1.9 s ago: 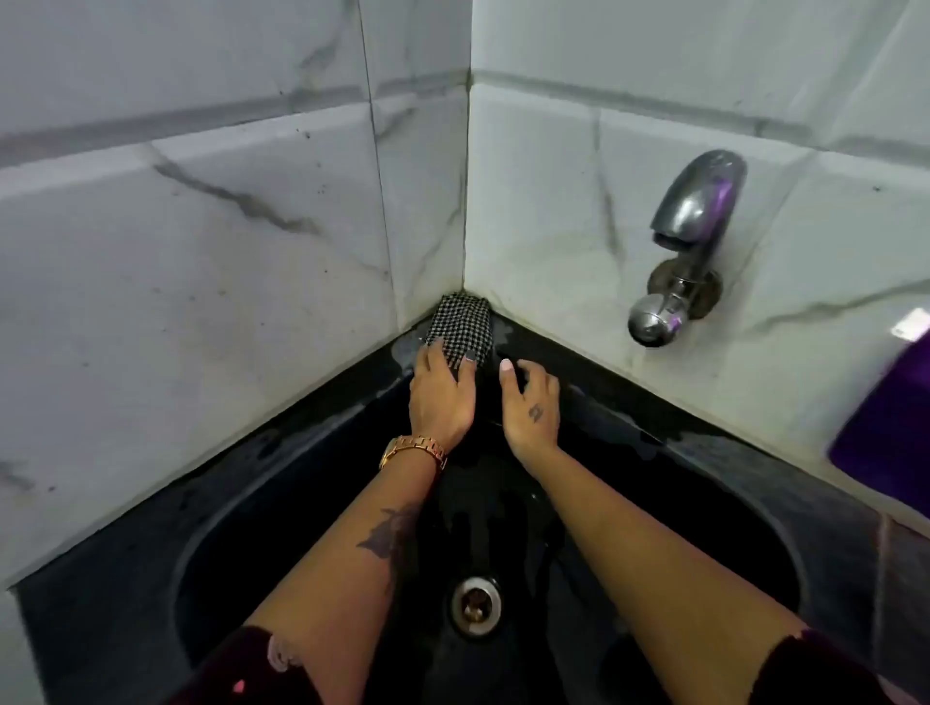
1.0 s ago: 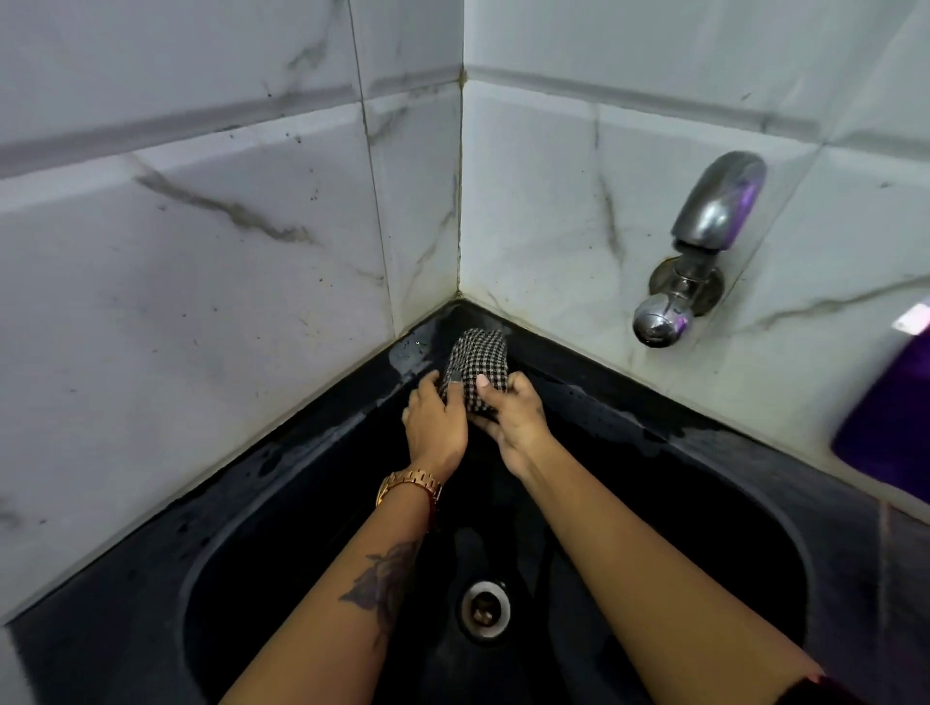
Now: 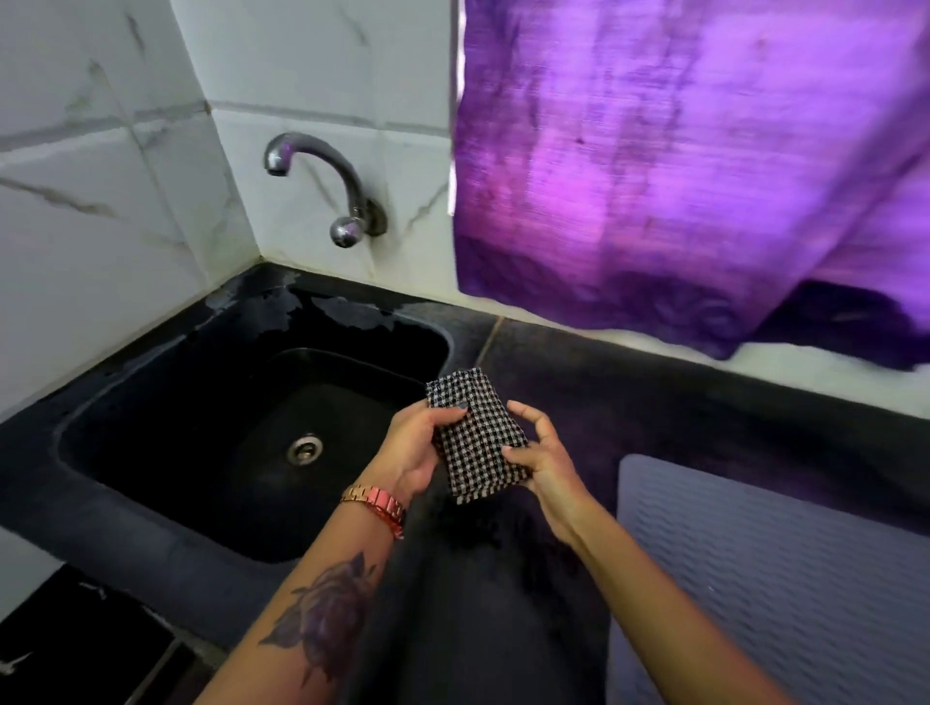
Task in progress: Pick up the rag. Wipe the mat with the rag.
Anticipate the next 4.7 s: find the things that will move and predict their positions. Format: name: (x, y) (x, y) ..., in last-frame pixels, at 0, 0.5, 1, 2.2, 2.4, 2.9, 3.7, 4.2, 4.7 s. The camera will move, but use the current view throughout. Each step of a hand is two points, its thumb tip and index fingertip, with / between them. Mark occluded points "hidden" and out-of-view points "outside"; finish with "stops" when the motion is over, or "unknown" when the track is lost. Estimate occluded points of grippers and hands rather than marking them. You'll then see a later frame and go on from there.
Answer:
black-and-white checkered rag: (477, 433) (700, 549) (865, 606) outside outside outside outside outside (872, 534)
left hand: (466, 416)/(470, 401) (697, 542)/(695, 509) (655, 483)/(651, 475) (611, 513)/(585, 475) (618, 517)/(584, 476) (619, 516)/(584, 472) (618, 515)/(582, 467) (617, 516)/(581, 466) (605, 509)/(582, 464)
right hand: (501, 457)/(501, 411) (653, 590)/(706, 526) (820, 602)/(838, 572) outside outside outside outside outside (867, 531)/(874, 512)

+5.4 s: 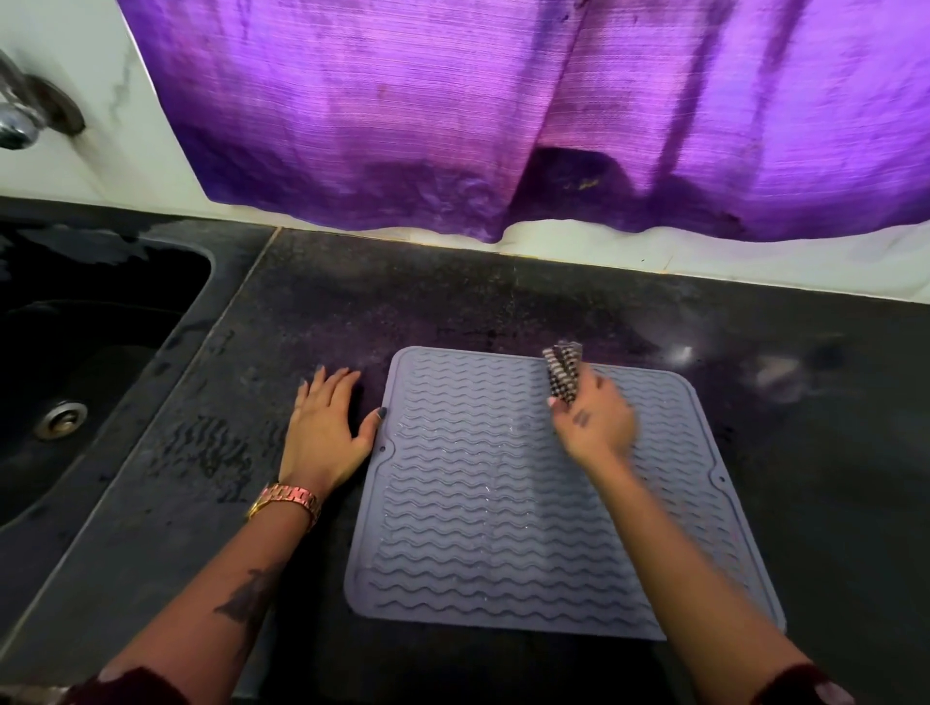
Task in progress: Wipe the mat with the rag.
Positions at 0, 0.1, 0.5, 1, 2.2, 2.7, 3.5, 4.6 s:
black-and-white checkered rag: (564, 375) (539, 375) (549, 389) (527, 364) (467, 368) (438, 363) (409, 375) (429, 398)
right hand: (557, 394)/(581, 370) (521, 402)/(546, 372) (530, 393)/(562, 379) (510, 371)/(533, 354) (446, 387)/(481, 358) (420, 381)/(453, 347) (427, 385)/(400, 353) (420, 373)/(398, 360)

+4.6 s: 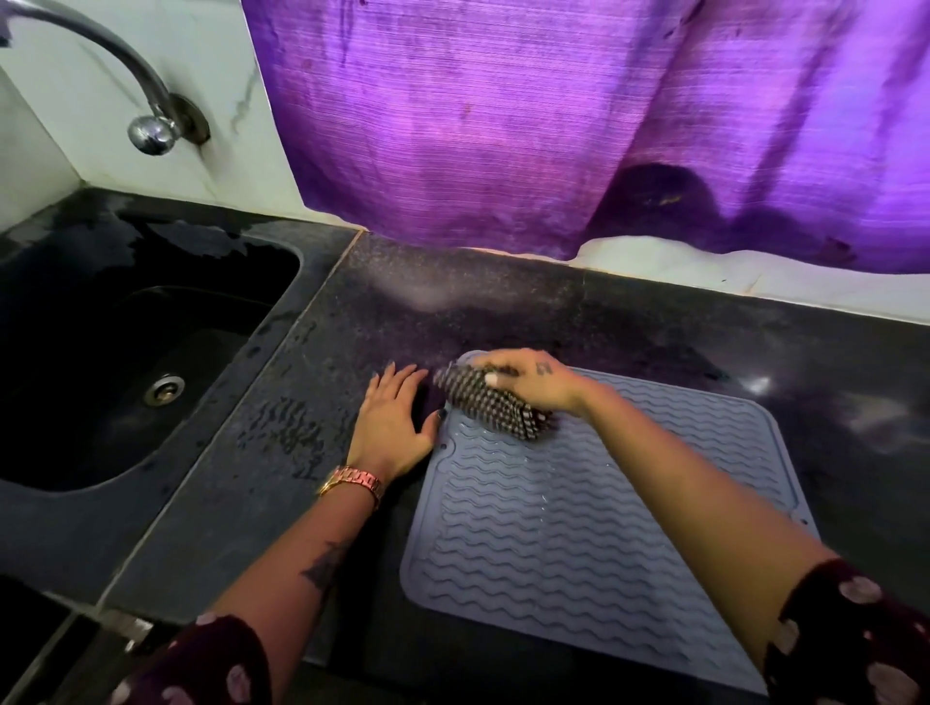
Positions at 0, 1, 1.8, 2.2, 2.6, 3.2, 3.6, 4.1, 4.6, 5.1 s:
black-and-white checkered rag: (491, 401) (497, 377) (492, 401) (464, 422) (494, 403) (497, 445) (476, 477) (465, 429) (540, 447) (461, 457)
left hand: (438, 410)/(423, 367) (443, 420)/(413, 369) (412, 419)/(412, 371) (412, 418)/(413, 374) (412, 415)/(413, 376) (416, 408)/(412, 379) stops
right hand: (485, 376)/(464, 362) (496, 363)/(482, 341) (489, 391)/(480, 366) (464, 442)/(457, 403) (488, 404)/(481, 370) (491, 440)/(478, 407) (470, 473)/(452, 443) (467, 426)/(449, 402) (529, 439)/(524, 404) (458, 473)/(442, 435)

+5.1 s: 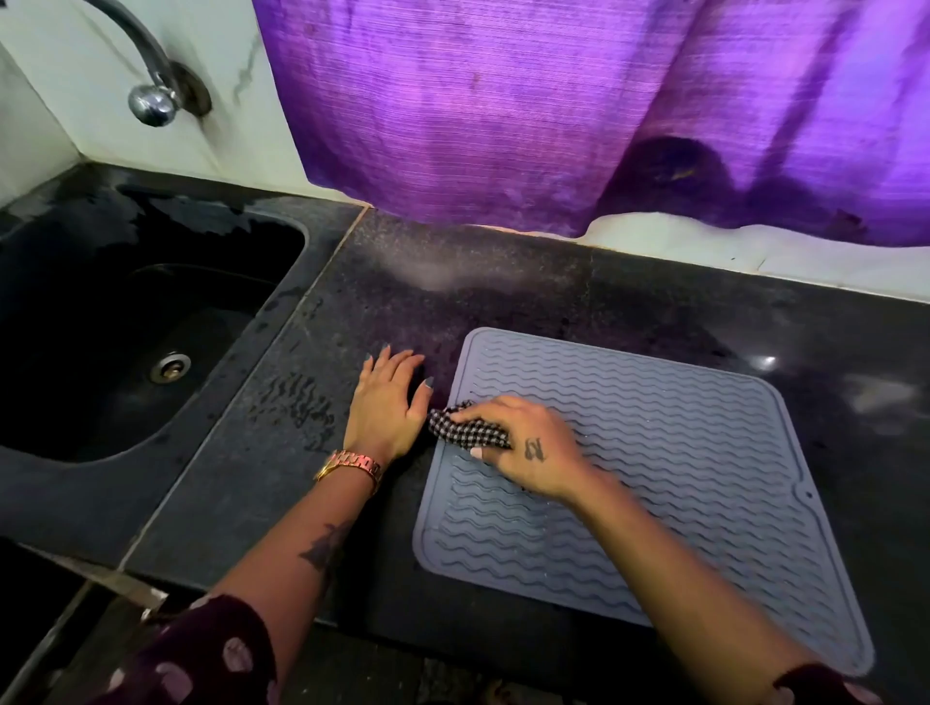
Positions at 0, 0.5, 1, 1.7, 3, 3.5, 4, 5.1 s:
black-and-white checkered rag: (471, 430) (467, 430) (485, 475) (456, 452) (460, 452) (455, 517) (460, 458) (446, 512)
left hand: (425, 379)/(419, 354) (429, 380)/(419, 354) (449, 393)/(420, 354) (452, 392)/(421, 354) (451, 392)/(418, 353) (453, 394)/(418, 356) (446, 408)/(407, 365) (449, 406)/(407, 368)
right hand: (468, 446)/(452, 409) (489, 450)/(443, 415) (484, 477)/(458, 438) (472, 474)/(462, 423) (476, 470)/(450, 428) (499, 520)/(439, 512) (498, 488)/(442, 463) (491, 539)/(426, 506)

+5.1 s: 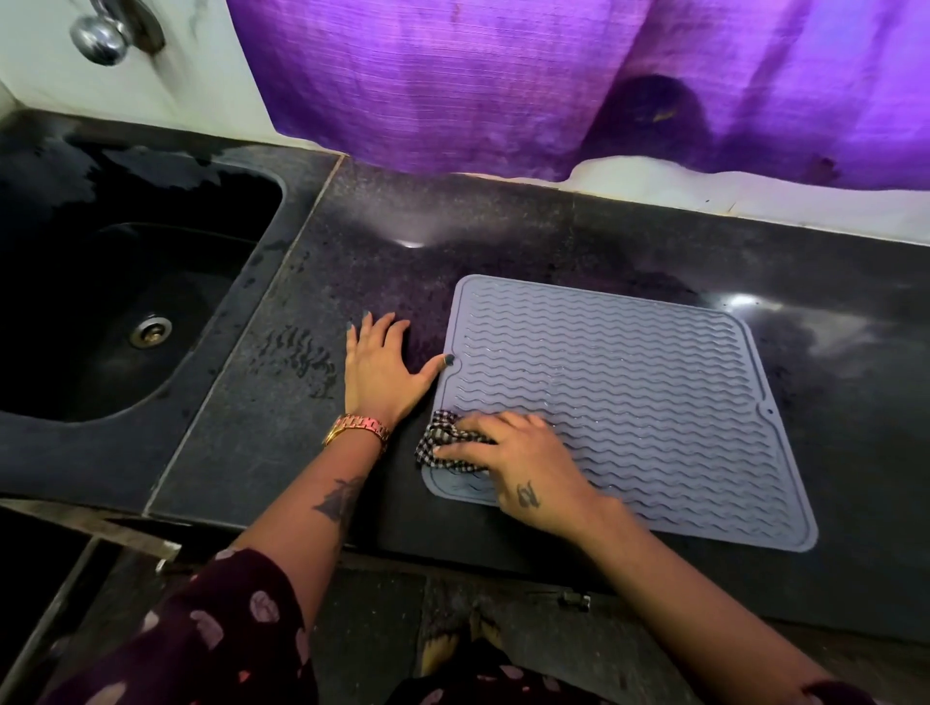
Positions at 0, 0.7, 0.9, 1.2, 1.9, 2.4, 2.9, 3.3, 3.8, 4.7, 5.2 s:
black-and-white checkered rag: (452, 443) (456, 446) (469, 481) (564, 476) (538, 502) (556, 434) (578, 492) (601, 453) (645, 452) (786, 439) (771, 456)
left hand: (445, 350)/(401, 316) (445, 350)/(400, 318) (446, 352)/(401, 319) (444, 352)/(400, 321) (446, 352)/(400, 320) (453, 341)/(422, 314) (465, 345)/(446, 320) (470, 345)/(448, 321) (495, 347)/(477, 316) (535, 362)/(513, 333) (539, 366)/(513, 334)
right hand: (494, 465)/(433, 439) (504, 464)/(438, 442) (521, 486)/(452, 482) (611, 470)/(546, 470) (591, 503)/(528, 498) (589, 468)/(546, 424) (631, 509)/(569, 484) (644, 497)/(594, 448) (690, 498)/(641, 442) (786, 468)/(792, 410) (762, 492)/(784, 446)

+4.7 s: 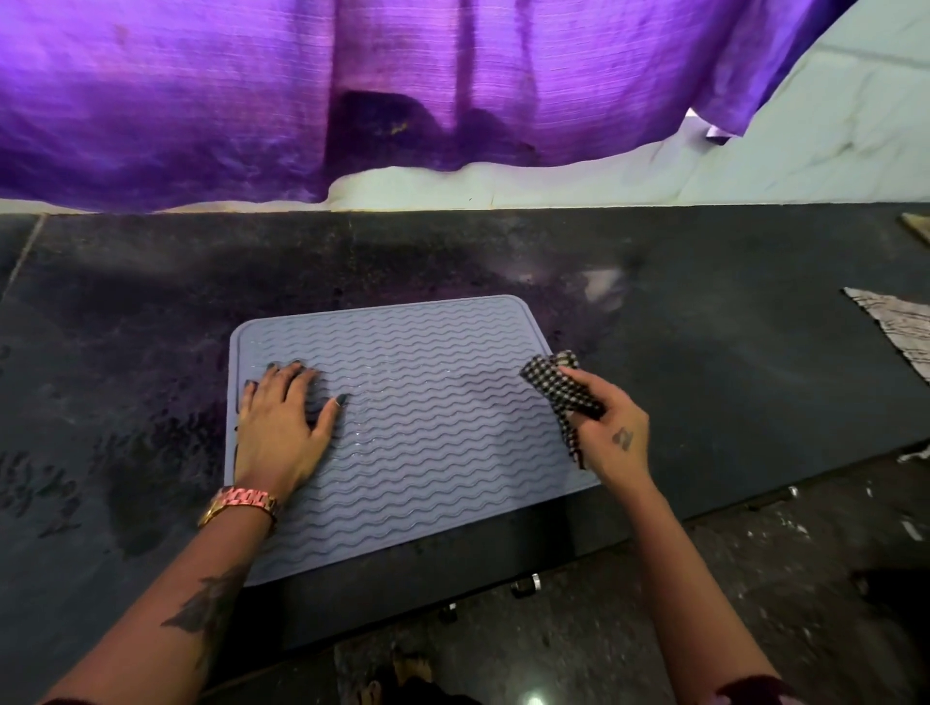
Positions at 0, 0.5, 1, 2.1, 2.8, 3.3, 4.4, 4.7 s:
black-and-white checkered rag: (564, 395) (563, 411) (587, 403) (587, 403) (504, 429) (550, 398) (419, 420) (567, 374)
right hand: (571, 419)/(561, 369) (564, 444)/(570, 399) (584, 399)/(592, 381) (583, 408)/(601, 395) (497, 433)/(503, 414) (546, 420)/(576, 403) (419, 439)/(431, 416) (564, 374)/(573, 368)

